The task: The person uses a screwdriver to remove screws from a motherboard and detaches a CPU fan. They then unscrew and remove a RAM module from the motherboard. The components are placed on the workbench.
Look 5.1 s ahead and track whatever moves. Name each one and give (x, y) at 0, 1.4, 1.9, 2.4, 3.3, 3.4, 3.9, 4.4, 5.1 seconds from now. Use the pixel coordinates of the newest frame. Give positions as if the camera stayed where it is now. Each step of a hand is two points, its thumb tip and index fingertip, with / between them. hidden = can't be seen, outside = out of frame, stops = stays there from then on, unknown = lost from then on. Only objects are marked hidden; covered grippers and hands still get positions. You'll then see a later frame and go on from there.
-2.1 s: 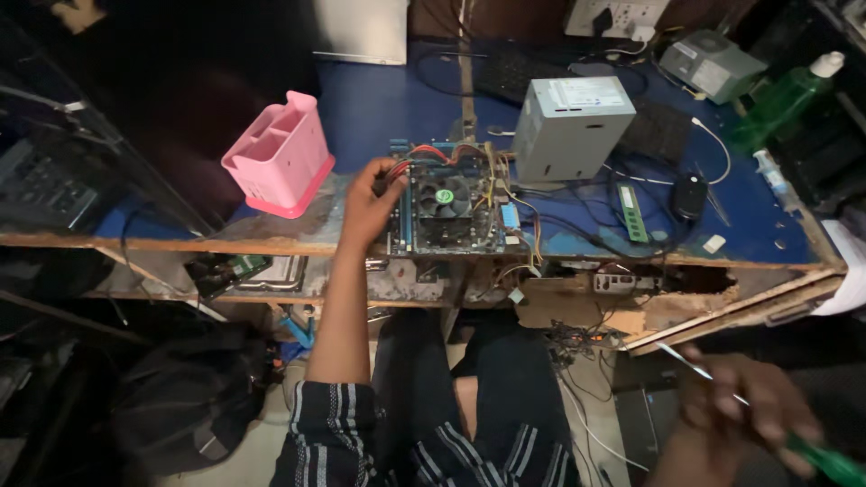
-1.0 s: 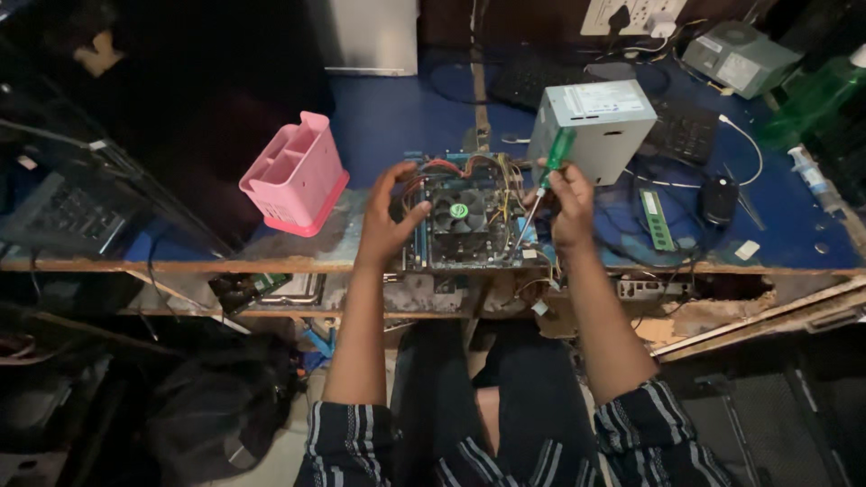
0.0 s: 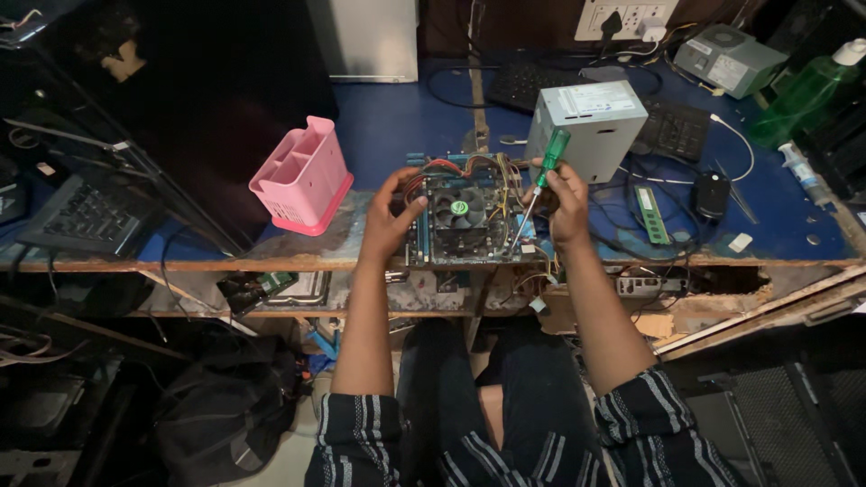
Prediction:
green-handled screwdriver: (544, 176) (506, 224) (594, 230) (557, 290) (543, 287) (542, 286) (541, 295) (527, 299) (508, 283)
motherboard with CPU fan: (468, 212) (431, 258) (458, 255) (476, 242) (485, 259) (483, 258) (476, 260) (465, 268) (449, 261)
left hand: (427, 201)/(418, 173) (396, 255)/(381, 220) (430, 255)/(411, 208) (460, 256)/(432, 189) (480, 286)/(482, 237) (478, 281)/(480, 234) (479, 276)/(467, 226) (483, 289)/(465, 241) (466, 281)/(448, 235)
right hand: (553, 169)/(537, 159) (509, 216)/(493, 206) (591, 233)/(578, 226) (549, 289)/(531, 269) (543, 295)/(516, 286) (544, 296)/(518, 287) (536, 297)/(514, 291) (527, 304)/(503, 295) (507, 288)/(486, 280)

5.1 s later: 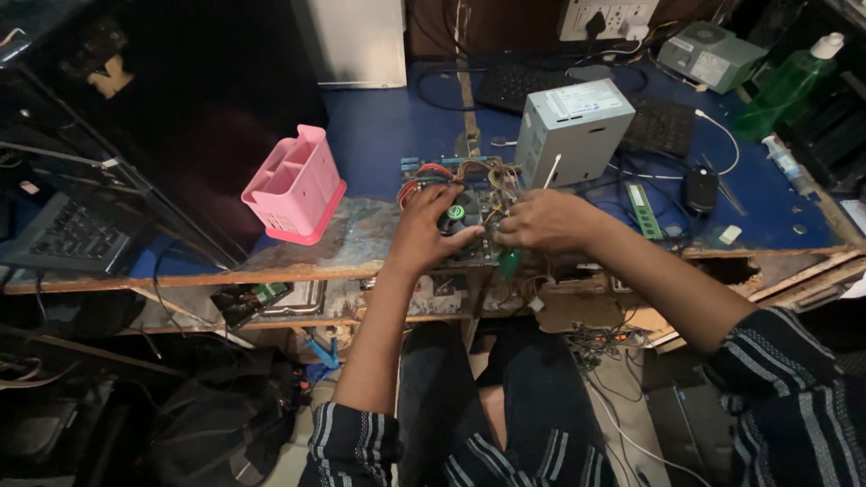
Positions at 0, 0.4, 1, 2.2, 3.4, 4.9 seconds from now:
green-handled screwdriver: (521, 235) (516, 234) (543, 276) (553, 277) (556, 293) (553, 297)
motherboard with CPU fan: (461, 215) (457, 215) (469, 219) (482, 223) (480, 237) (483, 250)
black cable with blue VGA plug: hidden hidden (550, 230) (564, 237) (562, 247) (561, 254)
left hand: (480, 233)/(460, 187) (474, 230)/(453, 184) (502, 249)/(501, 237) (517, 257)/(501, 251) (518, 266)/(502, 264) (537, 211)/(514, 215)
right hand: (520, 241)/(498, 234) (516, 234)/(493, 231) (537, 268)/(523, 241) (539, 264)/(540, 243) (533, 280)/(540, 261) (555, 288)/(543, 256)

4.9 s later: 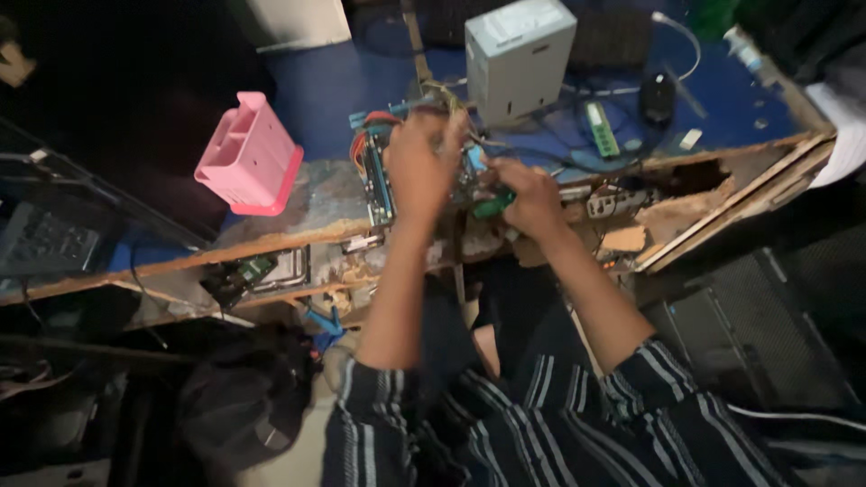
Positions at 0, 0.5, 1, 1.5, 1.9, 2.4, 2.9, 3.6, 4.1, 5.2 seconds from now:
green-handled screwdriver: (498, 204) (535, 138) (529, 141) (530, 138) (601, 120) (511, 121) (509, 119) (506, 110) (548, 88) (501, 120)
motherboard with CPU fan: (424, 168) (415, 151) (417, 154) (419, 152) (419, 149) (425, 151) (426, 146) (424, 140) (413, 143) (418, 139)
black cable with blue VGA plug: (501, 162) (515, 149) (520, 156) (524, 158) (542, 113) stops
left hand: (461, 118)/(445, 129) (473, 155)/(466, 109) (471, 166)/(462, 142) (473, 161)/(464, 137) (473, 163)/(465, 136) (482, 166)/(466, 119) (483, 158)/(468, 117) (480, 152)/(462, 114) (469, 150)/(445, 117) (472, 150)/(451, 122)
right hand: (500, 196)/(483, 166) (540, 148)/(527, 125) (535, 141)/(526, 134) (541, 142)/(526, 125) (607, 123)/(599, 108) (521, 125)/(502, 107) (517, 125)/(503, 109) (516, 117)/(504, 99) (551, 95)/(549, 84) (519, 119)/(507, 106)

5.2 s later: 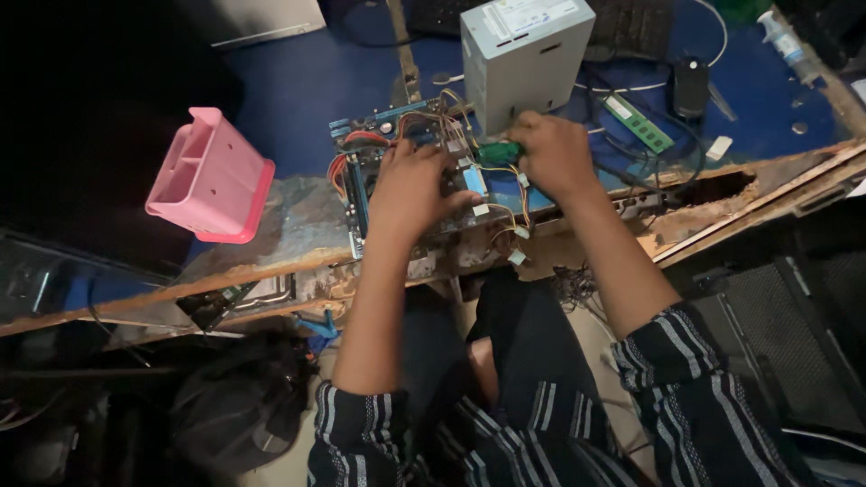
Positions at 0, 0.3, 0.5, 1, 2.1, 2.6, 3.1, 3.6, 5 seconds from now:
green-handled screwdriver: (507, 153) (537, 132) (544, 130) (539, 126) (266, 202) (290, 158) (307, 137) (306, 133) (306, 129)
motherboard with CPU fan: (411, 176) (412, 177) (419, 180) (408, 183) (403, 176) (406, 166) (406, 162) stops
left hand: (475, 200)/(450, 163) (476, 200)/(452, 165) (477, 185)/(455, 139) (312, 213)/(297, 197) (263, 214)/(249, 194) (288, 167)/(279, 161) (318, 139)/(297, 155) (314, 138)/(297, 149) (288, 142)/(294, 139)
right hand: (529, 151)/(515, 136) (543, 141)/(544, 120) (540, 128)/(545, 108) (535, 119)/(536, 103) (302, 189)/(321, 166) (319, 181)/(336, 158) (316, 184)/(327, 168) (313, 184)/(328, 176) (318, 177)/(323, 164)

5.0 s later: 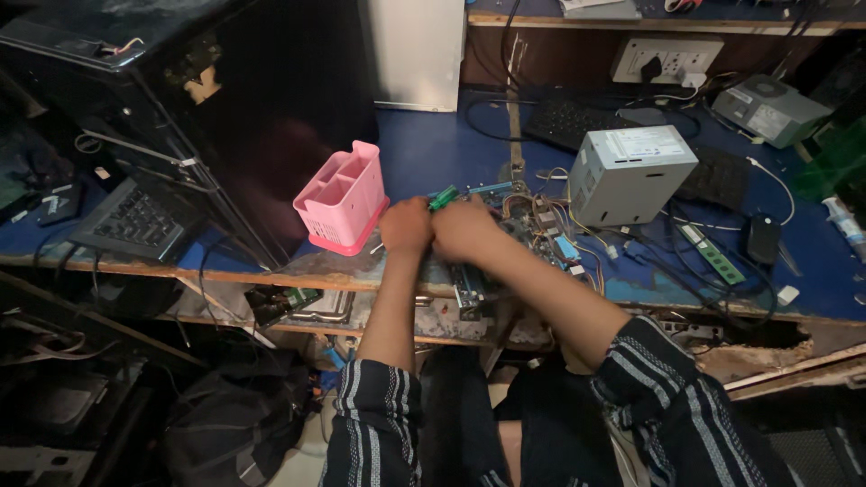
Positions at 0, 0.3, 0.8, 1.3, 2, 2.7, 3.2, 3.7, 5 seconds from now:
green-handled screwdriver: (438, 203) (436, 201) (438, 199) (436, 200) (427, 195) (422, 270) (432, 295) hidden (376, 225)
left hand: (421, 209)/(424, 207) (431, 206)/(424, 208) (430, 216)/(424, 211) (436, 207)/(421, 210) (431, 203)/(418, 201) (433, 285)/(416, 261) (419, 299)/(432, 286) (430, 266)/(419, 221) (447, 287)/(435, 215)
right hand: (444, 245)/(450, 236) (439, 242)/(448, 233) (440, 241)/(446, 236) (439, 245)/(444, 235) (435, 240)/(453, 234) (433, 237)/(447, 228) (434, 238)/(449, 229) (434, 240)/(445, 231) (436, 237)/(438, 219)

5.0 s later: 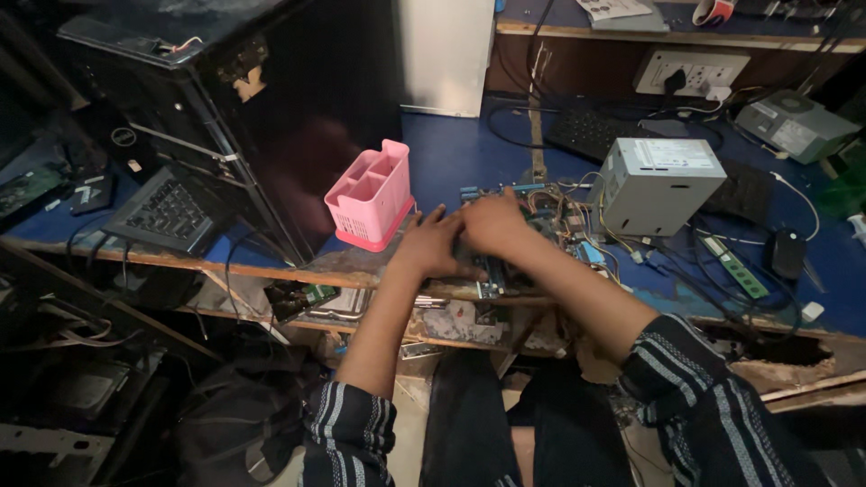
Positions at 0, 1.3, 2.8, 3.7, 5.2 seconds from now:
left hand: (479, 285)/(468, 213) (479, 287)/(461, 214) (485, 287)/(467, 214) (468, 245)/(470, 228) (460, 244)/(464, 228)
right hand: (467, 236)/(469, 218) (467, 240)/(463, 229) (466, 238)/(472, 229) (468, 224)/(484, 225) (468, 237)/(484, 236)

